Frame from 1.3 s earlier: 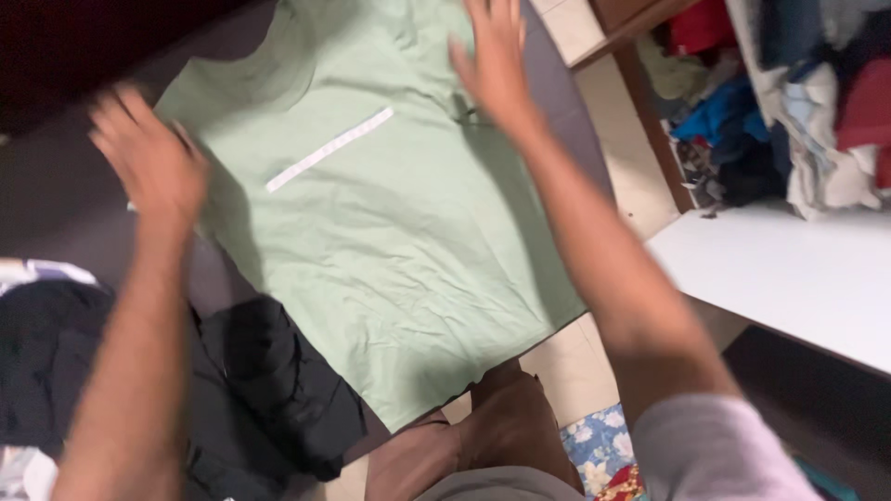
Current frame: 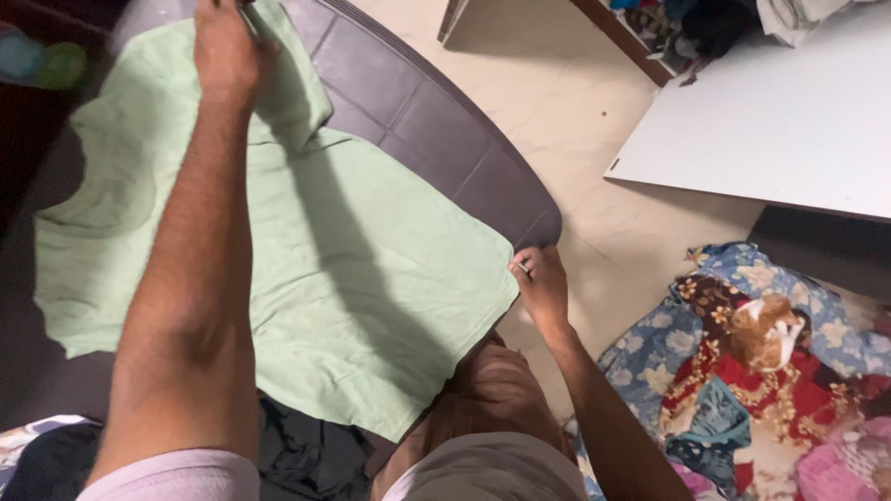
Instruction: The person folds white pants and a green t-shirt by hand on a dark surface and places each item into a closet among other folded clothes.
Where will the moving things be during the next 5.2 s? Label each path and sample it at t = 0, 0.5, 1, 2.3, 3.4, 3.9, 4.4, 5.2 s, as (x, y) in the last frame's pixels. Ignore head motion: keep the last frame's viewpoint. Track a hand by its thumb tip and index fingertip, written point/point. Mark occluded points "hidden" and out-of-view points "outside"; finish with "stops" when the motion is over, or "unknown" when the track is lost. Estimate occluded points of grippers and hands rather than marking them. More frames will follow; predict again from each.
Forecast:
light green t-shirt: (306, 244) (314, 222) (327, 210) (347, 197) (315, 201) (287, 202) (278, 213) (283, 251)
right hand: (514, 265)/(517, 263) (548, 281)/(554, 280) (551, 278)/(554, 270) (590, 281)/(577, 271) (523, 330)/(507, 311) (469, 338)/(465, 330) (480, 332)/(474, 310) (354, 163)/(344, 133)

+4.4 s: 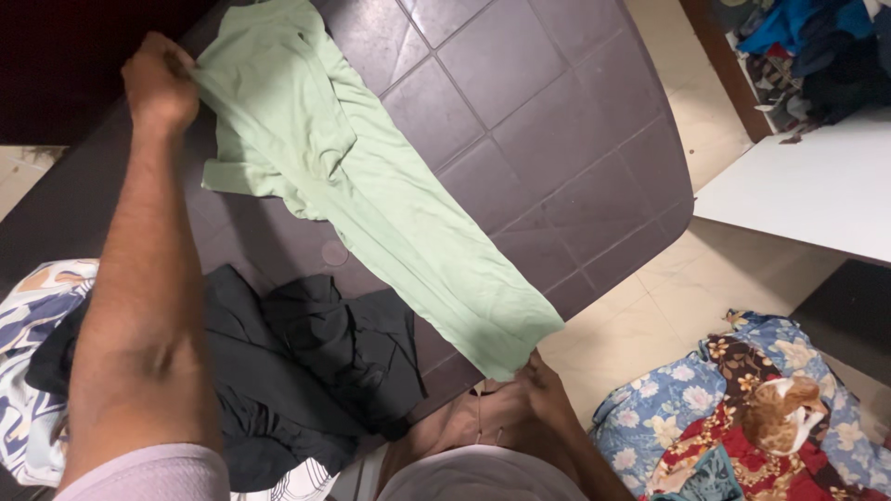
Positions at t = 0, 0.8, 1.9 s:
light green t-shirt: (376, 202) (405, 255) (315, 371)
left hand: (177, 67)/(183, 60) (409, 156)/(411, 142) (93, 498)/(106, 479)
right hand: (519, 373)/(518, 349) (486, 190)/(484, 158) (442, 296)/(425, 252)

